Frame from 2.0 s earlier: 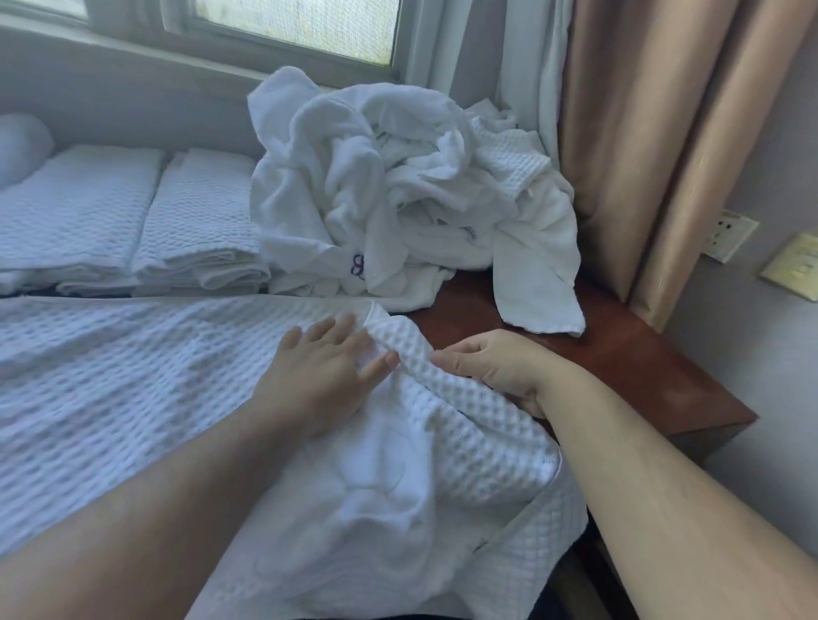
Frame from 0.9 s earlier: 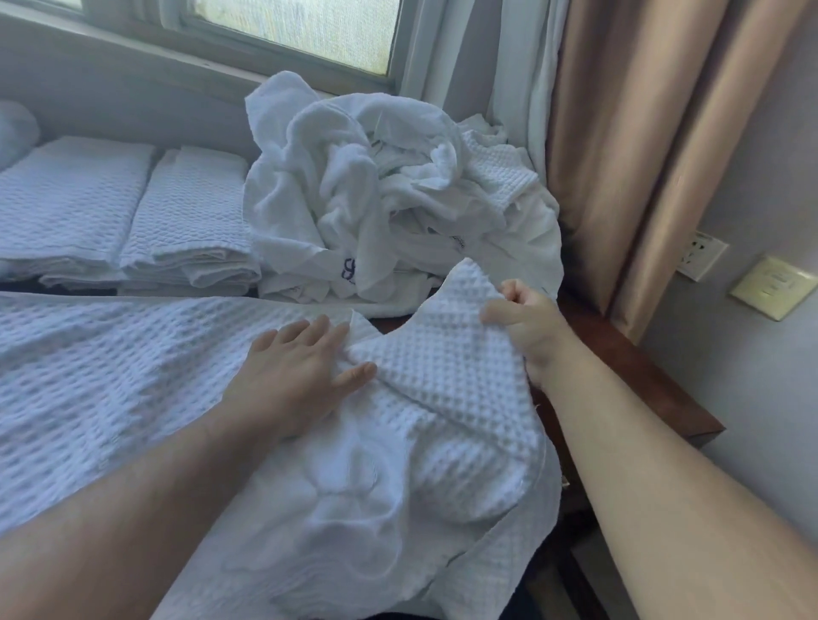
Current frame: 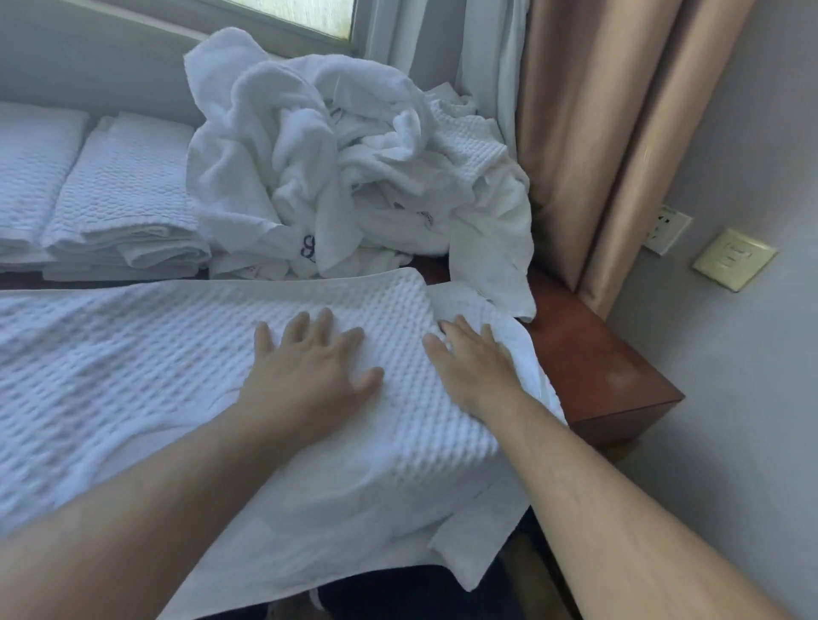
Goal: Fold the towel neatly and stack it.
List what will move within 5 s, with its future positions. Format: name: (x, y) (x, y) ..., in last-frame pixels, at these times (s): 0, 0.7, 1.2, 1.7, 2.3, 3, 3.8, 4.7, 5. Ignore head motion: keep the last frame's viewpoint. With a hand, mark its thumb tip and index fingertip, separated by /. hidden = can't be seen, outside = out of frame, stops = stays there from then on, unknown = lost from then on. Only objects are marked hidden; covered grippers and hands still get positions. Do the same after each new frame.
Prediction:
white textured towel: (281, 454) (288, 448) (298, 405) (311, 385) (322, 401) (323, 446) (346, 463) (336, 483) (342, 485)
left hand: (377, 362)/(362, 335) (347, 342)/(341, 360) (351, 300)/(346, 263) (355, 262)/(353, 260) (383, 341)/(350, 322) (415, 366)/(397, 359) (423, 360)/(396, 368) (461, 406)/(437, 397) (481, 431)/(469, 426)
right hand: (432, 333)/(440, 322) (442, 325)/(452, 349) (422, 294)/(423, 258) (454, 264)/(450, 252) (454, 291)/(442, 284) (506, 296)/(500, 296) (487, 346)/(502, 318) (561, 359)/(593, 332) (565, 377)/(600, 340)

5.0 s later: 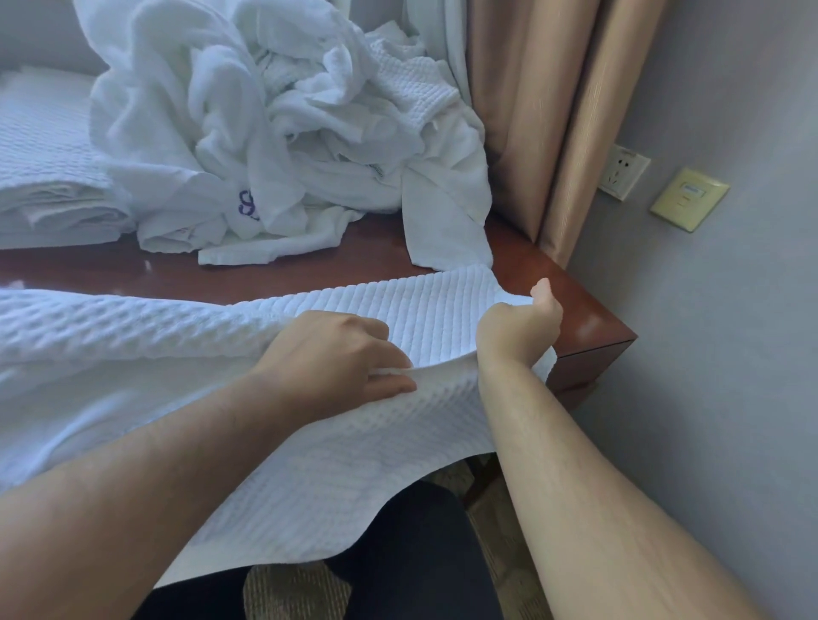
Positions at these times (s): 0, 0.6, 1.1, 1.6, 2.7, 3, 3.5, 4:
white textured towel: (288, 441) (276, 437) (244, 441) (235, 426) (141, 410) (123, 422) (111, 439) (129, 402)
left hand: (418, 376)/(410, 374) (407, 380)/(405, 359) (334, 365)/(319, 332) (326, 322)/(327, 302) outside/(1, 242) outside outside outside
right hand: (514, 323)/(550, 284) (426, 297)/(446, 282) (409, 292)/(456, 284) (418, 276)/(417, 290) (90, 312)/(132, 285) (50, 321)/(102, 306) (78, 321)/(111, 324) (155, 284)/(154, 280)

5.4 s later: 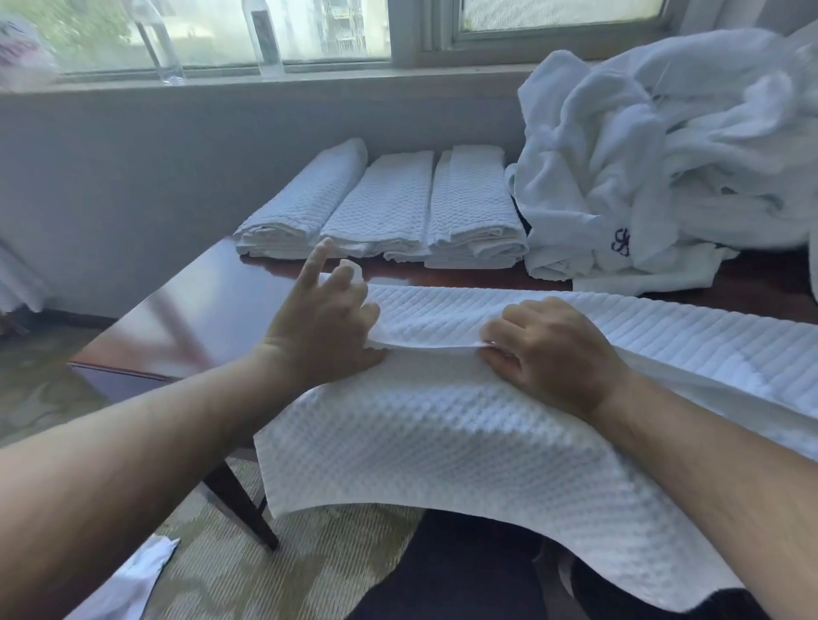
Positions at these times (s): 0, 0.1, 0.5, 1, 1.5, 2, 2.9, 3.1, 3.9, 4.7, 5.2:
white textured towel: (524, 415) (524, 416) (496, 406) (483, 408) (454, 404) (448, 404) (453, 414) (456, 413) (571, 411) (562, 394) (587, 404)
left hand: (359, 333)/(342, 321) (367, 342)/(347, 318) (354, 319)/(356, 297) (306, 306)/(333, 292) (316, 293)/(298, 271) (277, 245)/(275, 280) (304, 311)/(276, 278) (388, 348)/(383, 316) (539, 375)/(549, 322) (758, 393)/(770, 379) (786, 433)/(811, 406)
right hand: (484, 341)/(498, 342) (486, 339)/(500, 340) (456, 328)/(461, 325) (468, 330)/(473, 333) (421, 322)/(430, 335) (430, 341)/(420, 322) (437, 384)/(419, 349) (479, 384)/(467, 350) (664, 396)/(653, 366) outside outside

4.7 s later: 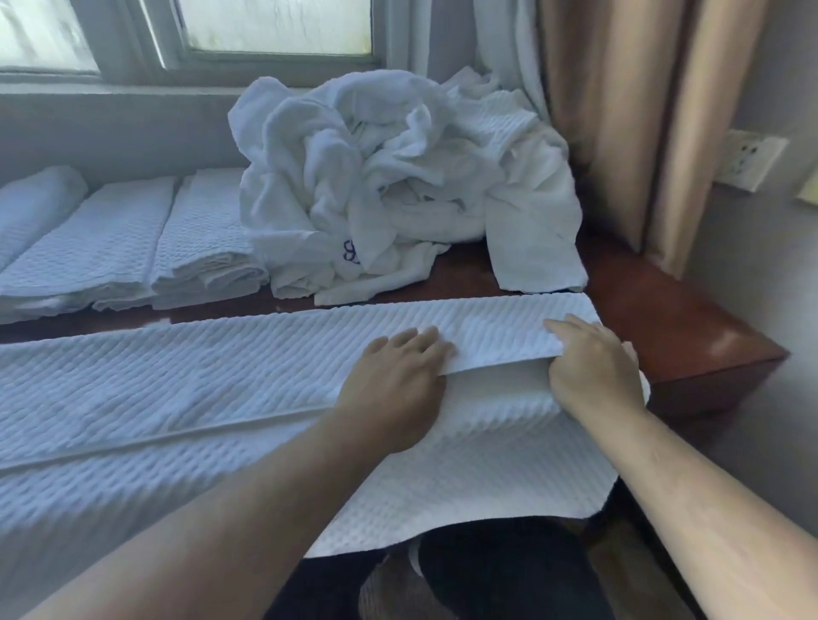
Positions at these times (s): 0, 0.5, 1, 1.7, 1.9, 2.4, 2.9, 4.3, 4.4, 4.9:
white textured towel: (307, 409) (322, 413) (325, 401) (348, 389) (363, 390) (358, 380) (345, 351) (249, 372) (249, 378) (187, 383)
left hand: (439, 362)/(452, 347) (454, 390)/(472, 362) (454, 366)/(448, 323) (519, 381)/(510, 343) (517, 379)/(510, 341) (543, 402)/(520, 399) (459, 317)/(438, 342) (70, 376)/(78, 383) outside/(6, 433) outside
right hand: (573, 362)/(547, 321) (567, 375)/(555, 347) (510, 327)/(531, 300) (646, 365)/(662, 353) (634, 381)/(679, 360) (615, 318)/(615, 314) (567, 311)/(564, 296) (227, 393)/(242, 357) (147, 433)/(158, 377) (38, 511)/(52, 475)

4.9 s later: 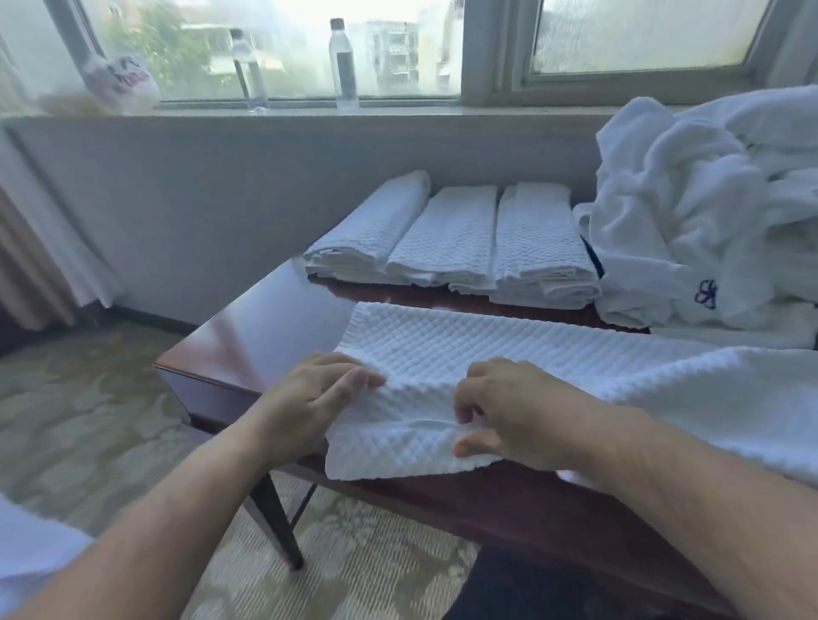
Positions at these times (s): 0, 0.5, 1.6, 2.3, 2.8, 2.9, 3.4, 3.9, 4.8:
white textured towel: (575, 390) (522, 367) (543, 390) (595, 401) (640, 416) (637, 415) (649, 425) (654, 426) (661, 421)
left hand: (364, 362)/(387, 384) (357, 324)/(363, 336) (399, 324)/(427, 304) (544, 362)/(534, 322) (683, 388)/(657, 340) (683, 384)/(665, 337) outside outside outside
right hand: (445, 445)/(454, 421) (453, 277)/(472, 276) (490, 322)/(498, 322) (635, 351)/(654, 326) outside outside outside outside outside

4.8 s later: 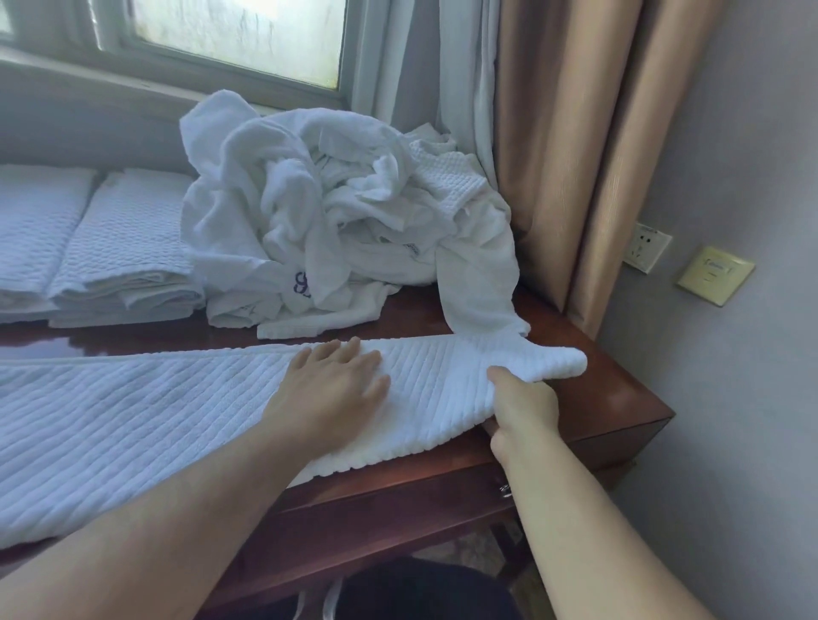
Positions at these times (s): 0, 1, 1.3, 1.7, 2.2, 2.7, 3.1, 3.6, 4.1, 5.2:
white textured towel: (262, 415) outside outside outside (3, 458) (19, 446) outside outside outside outside
left hand: (383, 369)/(381, 359) outside outside outside outside outside outside outside outside outside
right hand: (488, 371)/(494, 365) outside outside outside (39, 385)/(72, 344) (198, 373)/(208, 331) (185, 370)/(147, 395) outside outside outside

